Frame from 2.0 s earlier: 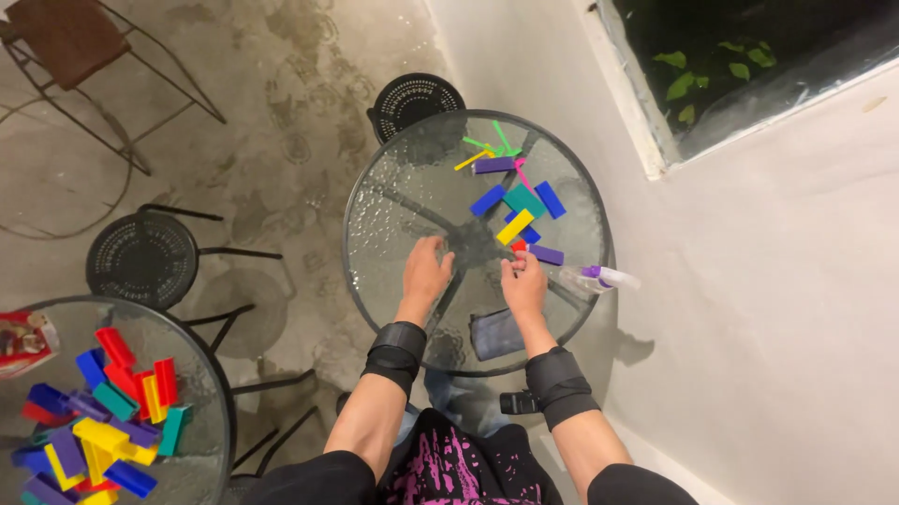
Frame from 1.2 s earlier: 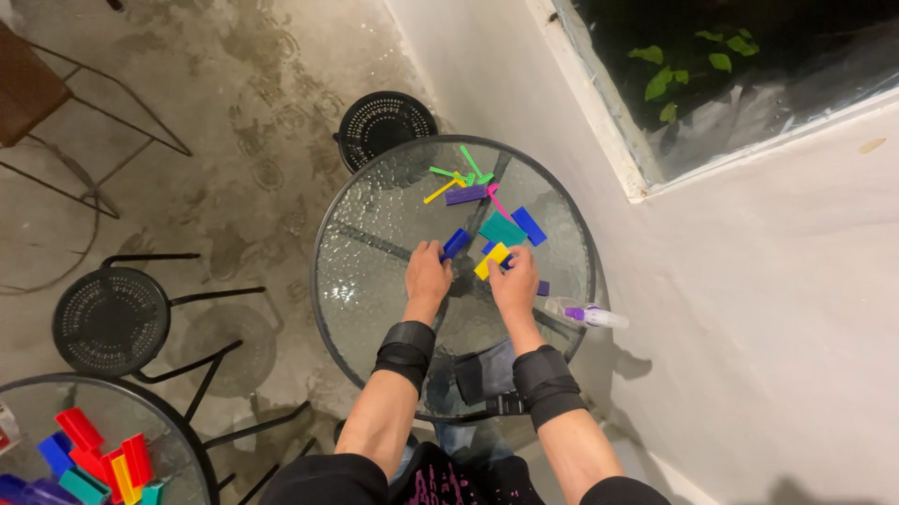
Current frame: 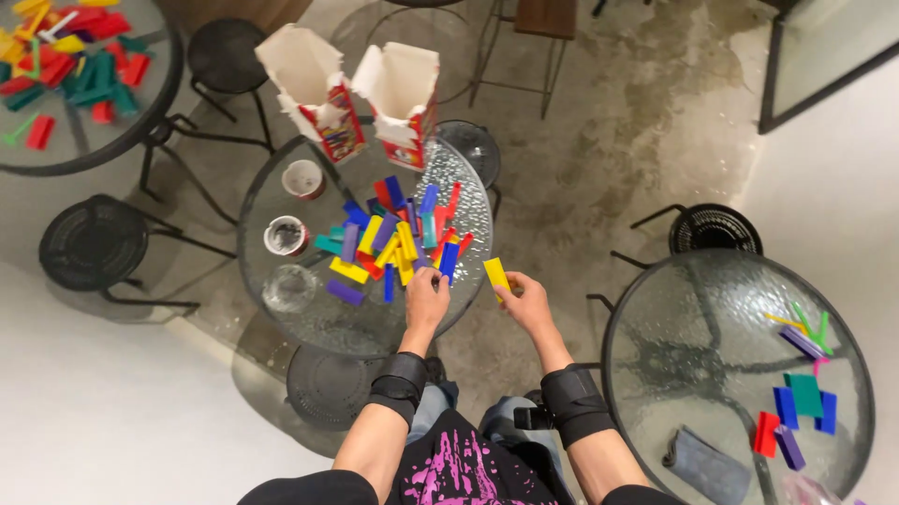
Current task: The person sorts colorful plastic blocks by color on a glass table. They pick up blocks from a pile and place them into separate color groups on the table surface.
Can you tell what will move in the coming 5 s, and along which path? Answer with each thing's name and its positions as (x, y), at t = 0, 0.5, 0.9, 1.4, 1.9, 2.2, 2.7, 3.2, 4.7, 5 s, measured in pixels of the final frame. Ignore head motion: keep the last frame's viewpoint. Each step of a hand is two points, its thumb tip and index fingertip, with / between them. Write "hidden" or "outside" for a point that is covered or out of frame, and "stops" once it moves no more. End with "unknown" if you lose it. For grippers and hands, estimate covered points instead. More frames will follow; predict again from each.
blue block: (448, 260) (369, 288) stops
yellow block: (497, 278) (414, 297) (407, 290) stops
red block: (766, 433) (766, 433) (766, 433) (766, 433) (766, 433) (766, 433) (766, 433) (733, 415) (371, 298) (346, 282)
purple block: (789, 447) (789, 447) (789, 447) (789, 447) (789, 447) (789, 447) (789, 447) (769, 426) (443, 298) (412, 278)
left hand: (446, 276)/(440, 277) (362, 302)/(362, 304) (378, 289)/(373, 295) (520, 282)/(503, 291) (672, 359)/(658, 354) (720, 396)/(717, 390) (740, 418)/(769, 400) (718, 406)/(728, 399) (373, 312)/(370, 309) (358, 302)/(345, 289)
right hand: (495, 286)/(499, 275) (421, 301)/(422, 286) (439, 290)/(441, 275) (563, 304)/(564, 309) (711, 395)/(710, 394) (745, 427)/(761, 426) (767, 438)/(800, 422) (767, 430)/(782, 421) (447, 309)/(452, 295) (418, 285)/(421, 275)

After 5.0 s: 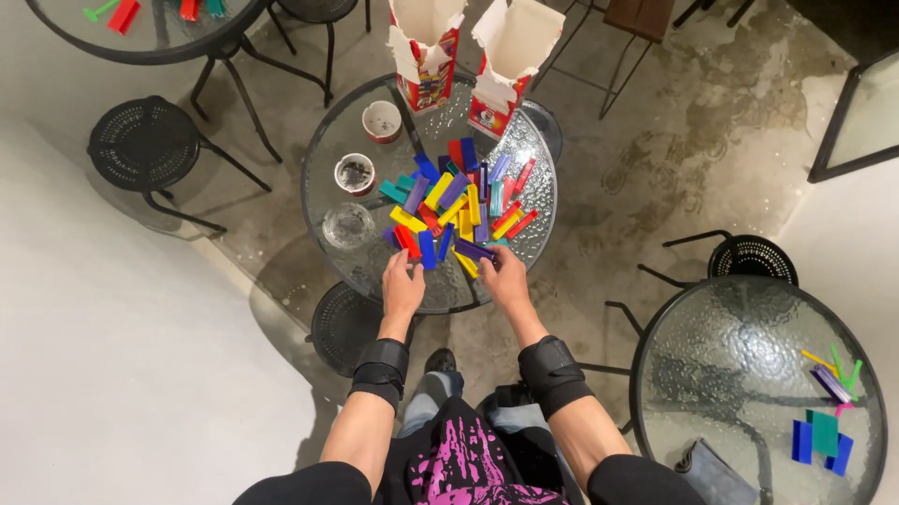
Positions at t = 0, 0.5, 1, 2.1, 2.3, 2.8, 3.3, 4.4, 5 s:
purple block: (832, 384) (832, 384) (832, 384) (832, 384) (832, 384) (807, 386) (768, 348) (434, 235) (429, 216)
blue block: (802, 440) (802, 440) (802, 440) (802, 440) (802, 440) (793, 434) (770, 392) (500, 238) (495, 219)
left hand: (418, 263)/(406, 248) (432, 265)/(426, 261) (563, 287)/(551, 287) (787, 388)/(803, 371) (804, 386)/(826, 369) (786, 386)/(797, 376) (752, 356)/(744, 349) (435, 246)/(430, 246) (435, 233)/(423, 215)
right hand: (482, 259)/(485, 250) (501, 265)/(516, 242) (618, 314)/(621, 310) (796, 436)/(820, 446) (787, 434)/(807, 442) (789, 442)/(796, 448) (764, 399)/(770, 407) (503, 259)/(509, 251) (489, 244)/(506, 217)

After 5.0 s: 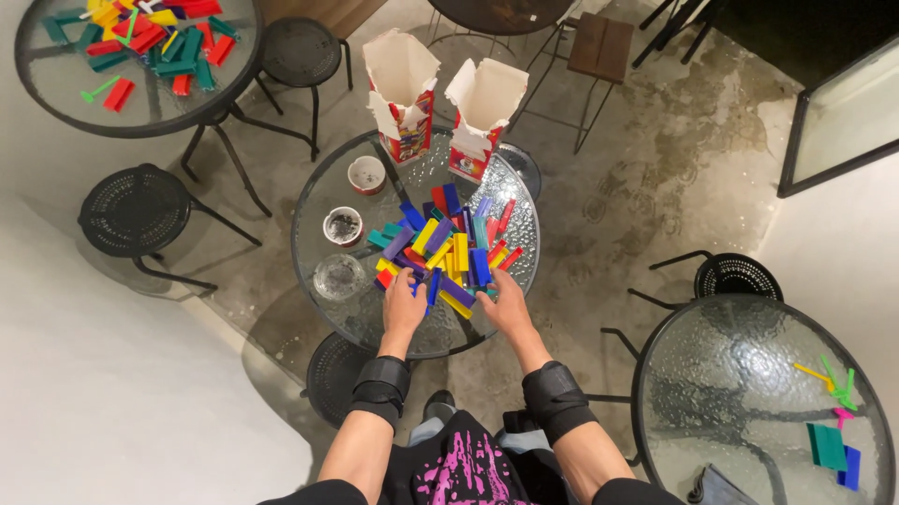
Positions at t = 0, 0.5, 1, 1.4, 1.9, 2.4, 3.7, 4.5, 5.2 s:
teal block: (819, 446) (819, 446) (819, 446) (819, 446) (819, 446) (804, 442) (628, 327) (413, 274) (408, 268)
teal block: (834, 447) (834, 447) (834, 447) (834, 447) (834, 447) (830, 447) (676, 358) (477, 287) (449, 281)
blue block: (850, 467) (850, 467) (850, 467) (850, 467) (850, 467) (845, 461) (687, 362) (488, 279) (468, 263)
left hand: (424, 285)/(411, 267) (515, 285)/(502, 292) (660, 326)/(655, 321) (760, 387)/(759, 376) (802, 423)/(819, 412) (792, 433)/(811, 431) (618, 343)/(607, 338) (420, 290)/(413, 295) (424, 295)/(410, 283)
right hand: (478, 292)/(492, 264) (567, 306)/(575, 293) (709, 371)/(717, 364) (793, 432)/(810, 431) (815, 457)/(851, 467) (825, 456)/(852, 460) (679, 377)/(689, 383) (485, 301)/(496, 300) (458, 274)/(466, 254)

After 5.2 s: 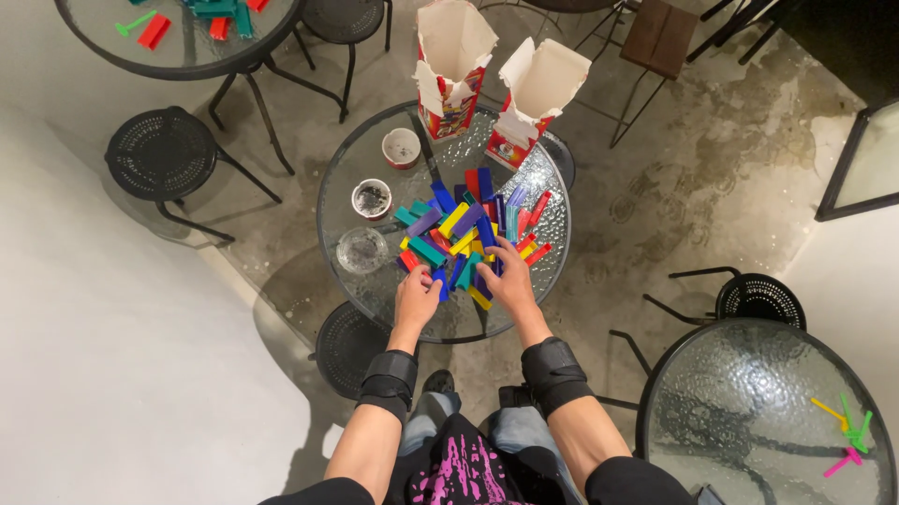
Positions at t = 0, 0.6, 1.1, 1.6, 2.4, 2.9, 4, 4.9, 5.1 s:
teal block: (468, 272) (465, 289) (462, 303) stops
blue block: (489, 255) (507, 262) (507, 262) (507, 262) (507, 262) (507, 262) hidden hidden hidden
yellow T-shaped stick: (830, 411) (830, 411) (830, 411) (830, 411) (828, 416) (770, 419) (522, 246) (519, 233) (542, 242)
pink T-shaped stick: (844, 460) (844, 460) (844, 460) (844, 460) (837, 459) (807, 470) (570, 264) (548, 237) (572, 243)
left hand: (440, 282)/(427, 268) (512, 282)/(502, 288) (629, 325)/(614, 328) (745, 386)/(739, 380) (795, 410)/(802, 401) (738, 419)/(738, 412) (513, 268)/(508, 267) (509, 251)/(507, 251) (537, 256)/(535, 249)
right hand: (478, 266)/(489, 247) (578, 296)/(580, 292) (677, 353)/(675, 359) (778, 433)/(782, 435) (802, 460)/(804, 471) (773, 465)/(769, 472) (572, 289)/(572, 285) (547, 260)/(547, 254) (569, 267)/(567, 264)

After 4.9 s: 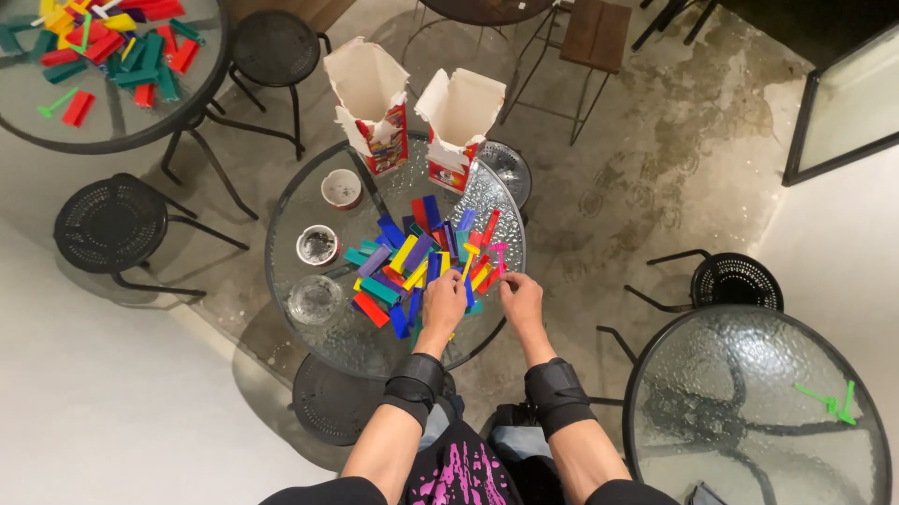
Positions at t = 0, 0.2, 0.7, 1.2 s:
yellow T-shaped stick: (468, 261) (493, 266) (499, 259) (499, 255)
pink T-shaped stick: (500, 258) (526, 261) (534, 269) (513, 265)
left hand: (461, 281)/(459, 280) (490, 281)/(488, 273) (493, 277)/(490, 275) (496, 275)/(488, 268)
right hand: (503, 282)/(502, 276) (526, 284)/(525, 281) (535, 291)/(534, 287) (514, 292)/(513, 284)

